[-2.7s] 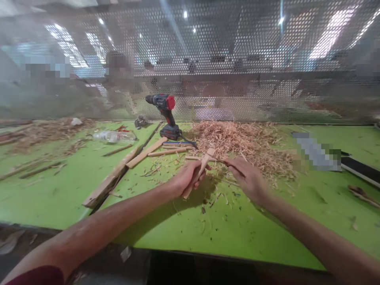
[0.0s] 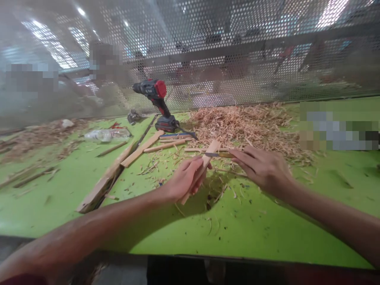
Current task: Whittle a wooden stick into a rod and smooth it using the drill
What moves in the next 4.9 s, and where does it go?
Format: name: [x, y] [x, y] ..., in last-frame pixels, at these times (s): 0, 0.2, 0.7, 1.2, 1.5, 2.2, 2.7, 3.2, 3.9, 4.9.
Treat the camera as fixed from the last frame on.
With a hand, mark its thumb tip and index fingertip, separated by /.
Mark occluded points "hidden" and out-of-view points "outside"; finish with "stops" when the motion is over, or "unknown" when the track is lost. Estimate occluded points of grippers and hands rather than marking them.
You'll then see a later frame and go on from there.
flat light wooden stick: [201, 170] [202, 171] [201, 173] [202, 174] [205, 172] [207, 169] [206, 172] [207, 172] [207, 174] [207, 179]
thin carving knife: [228, 155] [229, 156] [232, 156] [236, 149] [229, 160] [234, 153] [235, 150] [230, 156] [253, 137] [229, 158]
left hand: [202, 157]/[208, 170] [204, 159]/[208, 171] [204, 164]/[206, 175] [205, 161]/[208, 172] [208, 161]/[210, 172] [209, 157]/[213, 170] [207, 157]/[216, 168] [207, 158]/[215, 168] [207, 162]/[217, 172] [210, 163]/[218, 176]
right hand: [237, 160]/[227, 152] [236, 159]/[230, 154] [240, 155]/[233, 154] [240, 152]/[232, 154] [235, 160]/[227, 159] [240, 151]/[236, 148] [239, 152]/[232, 153] [235, 158]/[230, 154] [251, 139]/[245, 141] [238, 160]/[226, 158]

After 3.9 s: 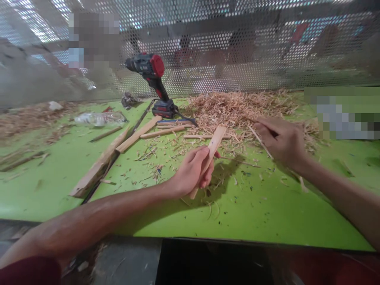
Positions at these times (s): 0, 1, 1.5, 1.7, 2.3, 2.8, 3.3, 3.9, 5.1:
flat light wooden stick: [208, 160] [209, 165] [208, 165] [211, 169] [214, 158] [216, 156] [217, 156] [220, 160] [216, 152]
thin carving knife: [259, 123] [232, 145] [236, 142] [263, 123] [261, 131] [237, 143] [239, 142] [271, 119] [238, 137]
left hand: [209, 147]/[219, 158] [212, 149]/[220, 162] [211, 150]/[219, 161] [214, 152]/[224, 165] [217, 144]/[226, 154] [218, 142]/[223, 154] [220, 141]/[223, 155] [221, 146]/[225, 159] [217, 138]/[223, 151]
right hand: [257, 125]/[249, 128] [241, 147]/[228, 146] [242, 144]/[232, 145] [261, 125]/[255, 129] [258, 131]/[247, 130] [244, 145]/[234, 144] [245, 144]/[240, 138] [267, 122]/[260, 123] [242, 139]/[236, 137]

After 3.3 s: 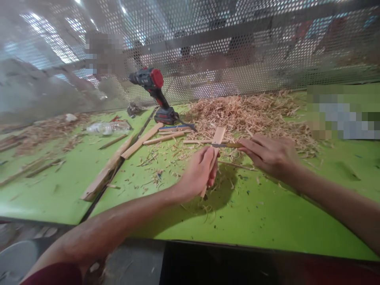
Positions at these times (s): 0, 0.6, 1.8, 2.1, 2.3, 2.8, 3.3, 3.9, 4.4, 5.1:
thin carving knife: [235, 146] [268, 122] [235, 141] [236, 141] [237, 139] [243, 134] [245, 134] [254, 135] [231, 147] [235, 144]
right hand: [240, 148]/[237, 142] [262, 125]/[257, 126] [239, 143]/[233, 140] [239, 143]/[235, 141] [240, 141]/[236, 140] [243, 136]/[240, 134] [247, 135]/[243, 133] [250, 135]/[240, 134] [235, 150]/[226, 147] [236, 146]/[235, 147]

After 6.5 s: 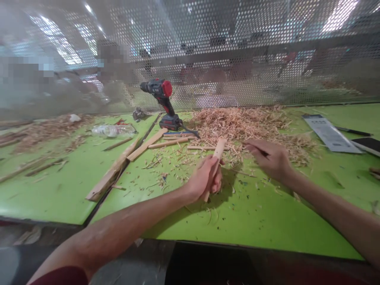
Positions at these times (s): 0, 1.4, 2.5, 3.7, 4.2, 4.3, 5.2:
flat light wooden stick: [214, 169] [212, 167] [227, 161] [217, 154] [219, 153] [221, 154] [220, 157]
thin carving knife: [250, 146] [250, 167] [274, 137] [232, 156] [235, 155] [236, 154] [255, 141]
left hand: [216, 156]/[223, 165] [200, 132]/[207, 149] [240, 172]/[224, 186] [233, 163]/[221, 175] [237, 168]/[222, 177] [236, 167]/[221, 178] [235, 169]/[222, 181]
right hand: [246, 146]/[240, 147] [231, 174]/[224, 183] [254, 135]/[256, 154] [244, 157]/[229, 154] [246, 153]/[234, 154] [246, 152]/[235, 154] [252, 142]/[243, 144]

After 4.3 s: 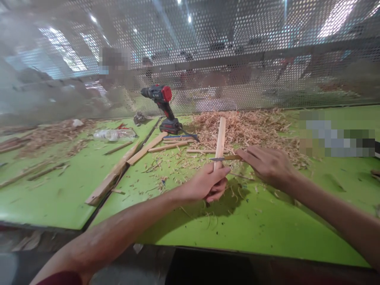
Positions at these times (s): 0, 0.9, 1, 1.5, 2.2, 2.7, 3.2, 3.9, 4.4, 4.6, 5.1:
flat light wooden stick: [218, 157] [218, 160] [218, 159] [218, 159] [219, 161] [225, 165] [218, 157] [220, 161] [223, 166] [223, 165] [225, 162]
thin carving knife: [235, 158] [253, 144] [238, 155] [233, 160] [236, 157] [274, 132] [229, 164] [232, 161] [245, 145] [271, 127] [238, 153]
left hand: [234, 170]/[219, 181] [233, 172]/[220, 184] [232, 169]/[220, 182] [231, 167]/[217, 184] [230, 168]/[216, 184] [234, 171]/[221, 189] [230, 163]/[223, 180] [233, 166]/[218, 184] [235, 171]/[222, 190] stops
right hand: [245, 155]/[234, 157] [250, 145]/[241, 147] [240, 155]/[233, 159] [235, 161]/[233, 161] [238, 159]/[234, 154] [265, 131]/[258, 132] [235, 165]/[221, 157] [239, 159]/[227, 158] [250, 144]/[240, 143] [268, 130]/[261, 124] [239, 157]/[233, 151]

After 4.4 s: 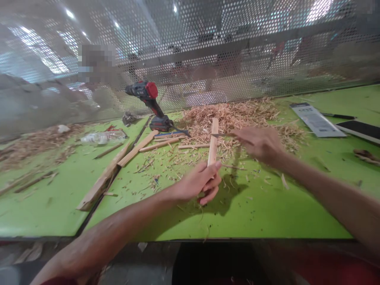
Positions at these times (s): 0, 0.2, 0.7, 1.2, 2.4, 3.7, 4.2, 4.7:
thin carving knife: [235, 135] [259, 115] [227, 144] [230, 143] hidden [226, 149] [227, 149] [229, 147]
left hand: [224, 161]/[213, 182] [224, 161]/[216, 180] [225, 163]/[214, 180] [226, 172]/[214, 184] [220, 158]/[213, 175] [226, 160]/[214, 175] [226, 165]/[215, 180] [226, 166]/[214, 182]
right hand: [240, 133]/[230, 133] [256, 118]/[249, 113] [229, 148]/[223, 142] [232, 145]/[227, 138] unknown

